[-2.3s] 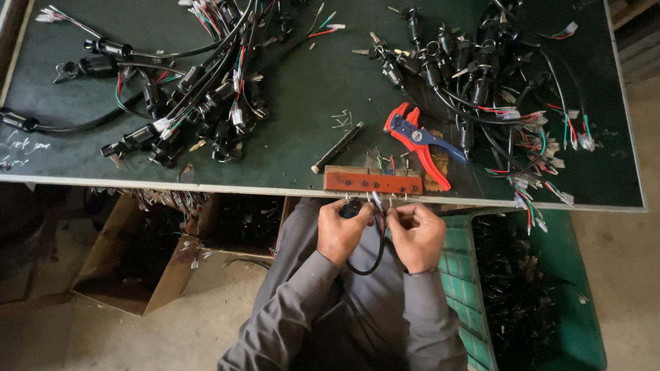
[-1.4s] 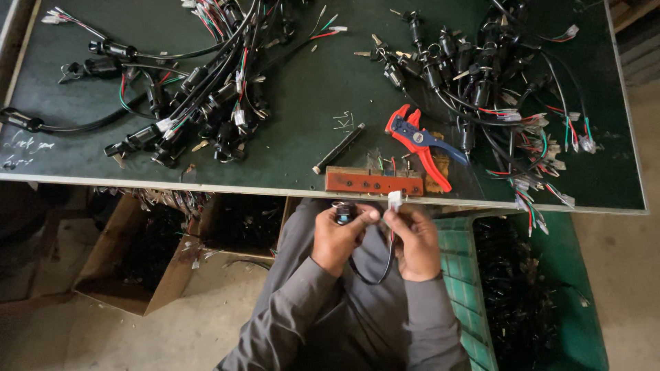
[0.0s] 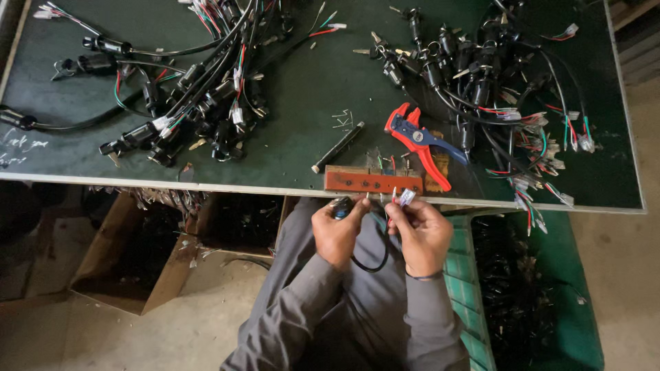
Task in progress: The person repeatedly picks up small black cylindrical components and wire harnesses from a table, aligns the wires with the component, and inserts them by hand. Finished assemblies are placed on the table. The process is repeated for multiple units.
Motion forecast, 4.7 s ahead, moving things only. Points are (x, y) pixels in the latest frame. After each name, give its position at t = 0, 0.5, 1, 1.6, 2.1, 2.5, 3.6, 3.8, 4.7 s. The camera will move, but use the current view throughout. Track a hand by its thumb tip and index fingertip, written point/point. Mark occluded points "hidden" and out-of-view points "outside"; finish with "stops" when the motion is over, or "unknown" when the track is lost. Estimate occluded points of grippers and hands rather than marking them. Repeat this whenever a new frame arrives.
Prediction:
black ignition switch with keys and wire harness: (343, 210) (358, 212) (357, 211) (357, 210) (356, 206) (355, 209) (392, 262) (400, 262) (381, 258)
left hand: (366, 201)/(365, 201) (383, 206)/(384, 210) (380, 204)/(381, 211) (379, 202)/(379, 211) (377, 201)/(378, 205) (377, 200)/(376, 205) (391, 276)/(403, 255) (384, 271)/(403, 252) (378, 270)/(395, 248)
right hand: (391, 207)/(394, 201) (397, 210)/(401, 212) (396, 205)/(399, 208) (403, 198)/(401, 202) (405, 202)/(399, 215) (378, 217)/(371, 218) (404, 268)/(401, 270) (401, 270)/(405, 264) (415, 269)/(423, 262)

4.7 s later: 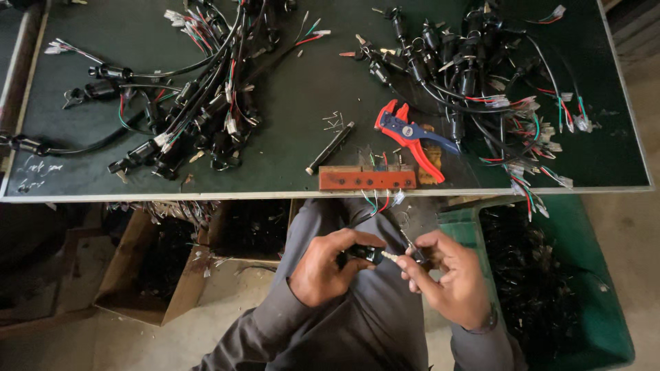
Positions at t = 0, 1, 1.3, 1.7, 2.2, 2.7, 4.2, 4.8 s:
black ignition switch with keys and wire harness: (367, 254) (380, 272) (377, 266) (375, 265) (380, 264) (387, 267) (437, 78) (437, 78)
black ignition switch with keys and wire harness: (189, 94) (189, 94) (189, 94) (189, 94) (189, 94) (189, 94) hidden (264, 161)
left hand: (365, 265)/(379, 242) (386, 288)/(393, 260) (381, 282)/(384, 254) (383, 284)/(383, 255) (388, 272)/(382, 247) (389, 262)/(386, 241) (211, 96)/(223, 91) (277, 168)/(292, 157)
right hand: (403, 262)/(411, 254) (412, 257)/(423, 253) (407, 259)/(423, 261) (402, 257)/(417, 257) (401, 256)/(416, 254) (392, 254)/(399, 248) (493, 157)/(494, 146) (419, 226)/(404, 213)

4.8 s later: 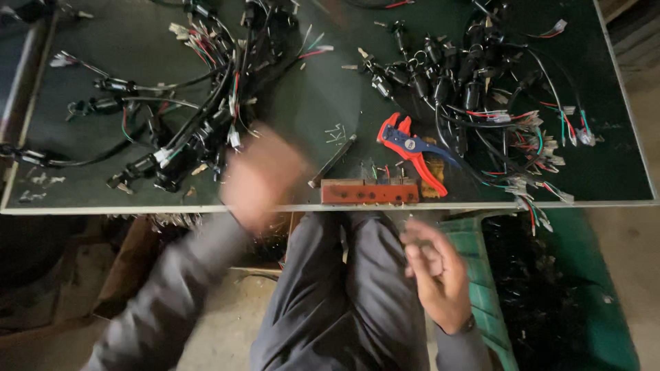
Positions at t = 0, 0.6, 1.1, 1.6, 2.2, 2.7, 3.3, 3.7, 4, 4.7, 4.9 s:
black ignition switch with keys and wire harness: (270, 177) (353, 265) (341, 276) (341, 280) (347, 274) (348, 270) (337, 224) (343, 218) (341, 212) (351, 218) (348, 217)
left hand: (283, 184)/(298, 173) (372, 275)/(369, 261) (372, 278)/(372, 260) (372, 278)/(369, 274) (377, 280)/(375, 275) (375, 271)/(373, 267) (359, 225)/(361, 226) (361, 218)/(363, 218) (361, 211)/(364, 213) (369, 217)/(375, 224) (368, 216)/(373, 222)
right hand: (425, 244)/(410, 230) (385, 281)/(374, 281) (390, 278)/(386, 272) (398, 276)/(394, 270) (392, 294)/(389, 288) (387, 280)/(385, 275) (383, 224)/(391, 224) (378, 217)/(387, 217) (392, 214)/(394, 215) (369, 212)/(376, 209) (389, 208)/(397, 209)

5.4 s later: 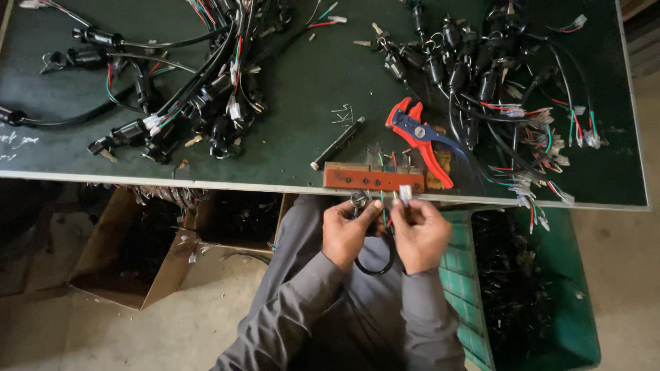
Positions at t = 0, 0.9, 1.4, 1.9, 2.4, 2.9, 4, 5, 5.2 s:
black ignition switch with keys and wire harness: (359, 204) (357, 200) (384, 313) (385, 266) (381, 269) (386, 265) (386, 272) hidden hidden
left hand: (377, 203)/(380, 210) (375, 199)/(376, 207) (394, 324)/(422, 303) (372, 275)/(382, 261) (384, 287)/(388, 264) (388, 286)/(390, 258) (394, 291)/(397, 263) (288, 171)/(295, 177) (183, 96)/(186, 92)
right hand: (397, 201)/(403, 201) (393, 203)/(380, 213) (390, 203)/(384, 210) (397, 269)/(397, 269) (396, 281)/(402, 268) (416, 262)/(408, 258) (434, 286)/(435, 275) (543, 117)/(539, 111) (506, 153)/(497, 152)

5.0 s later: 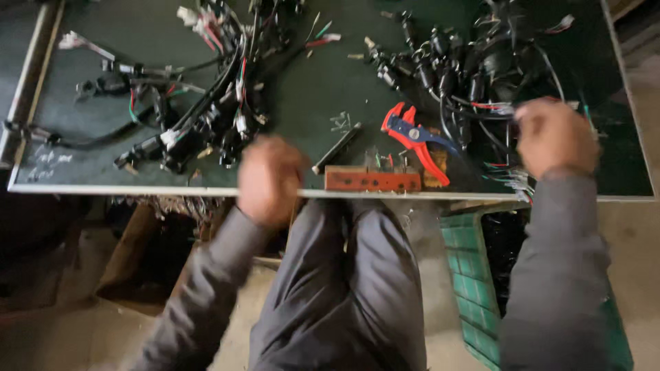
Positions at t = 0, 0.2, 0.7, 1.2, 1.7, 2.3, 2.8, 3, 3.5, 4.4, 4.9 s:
black ignition switch with keys and wire harness: hidden hidden (200, 119) (355, 310) (347, 274) (342, 263) (349, 273) (354, 281) (355, 273) (346, 212) (350, 209)
left hand: (287, 177)/(294, 182) (196, 114)/(199, 111) (223, 115)/(223, 102) (371, 337)/(380, 297) (365, 286)/(367, 257) (374, 270)/(377, 256) (383, 278)/(385, 267) (387, 287)/(385, 277) (387, 281)/(385, 276) (371, 207)/(371, 208) (373, 197)/(363, 193)
right hand: (527, 120)/(524, 115) (494, 155)/(485, 154) (380, 265)/(379, 255) (465, 271)/(443, 268) (396, 264)/(381, 271) (392, 278)/(391, 274) (391, 293)/(389, 283) (394, 303)/(401, 294) (396, 285)/(399, 282) (382, 200)/(384, 203) (389, 206)/(397, 202)

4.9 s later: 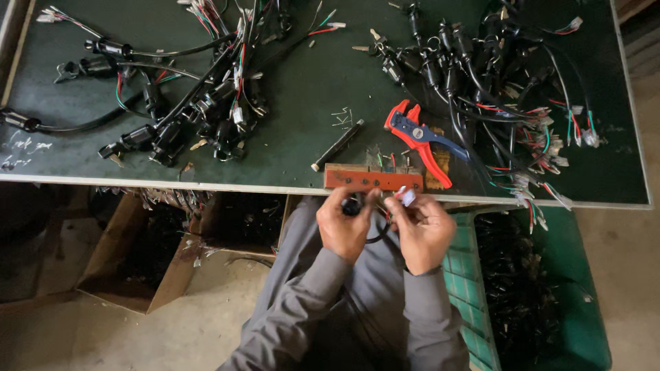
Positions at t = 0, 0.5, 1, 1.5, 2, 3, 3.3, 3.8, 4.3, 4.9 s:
black ignition switch with keys and wire harness: (353, 205) (372, 201) (356, 211) (354, 210) (355, 210) (394, 284) (390, 283) (383, 289) (369, 279) (387, 282)
left hand: (377, 193)/(367, 189) (399, 200)/(393, 190) (380, 208)/(383, 211) (380, 206)/(381, 213) (378, 205)/(377, 213) (391, 300)/(401, 274) (389, 300)/(389, 271) (387, 312)/(393, 281) (370, 289)/(377, 265) (394, 296)/(402, 270)
right hand: (393, 202)/(400, 199) (398, 203)/(399, 200) (399, 197)/(399, 200) (400, 204)/(402, 204) (404, 206)/(397, 213) (400, 295)/(406, 272) (398, 292)/(404, 281) (401, 305)/(407, 294) (440, 292)/(443, 280) (420, 292)/(421, 282)

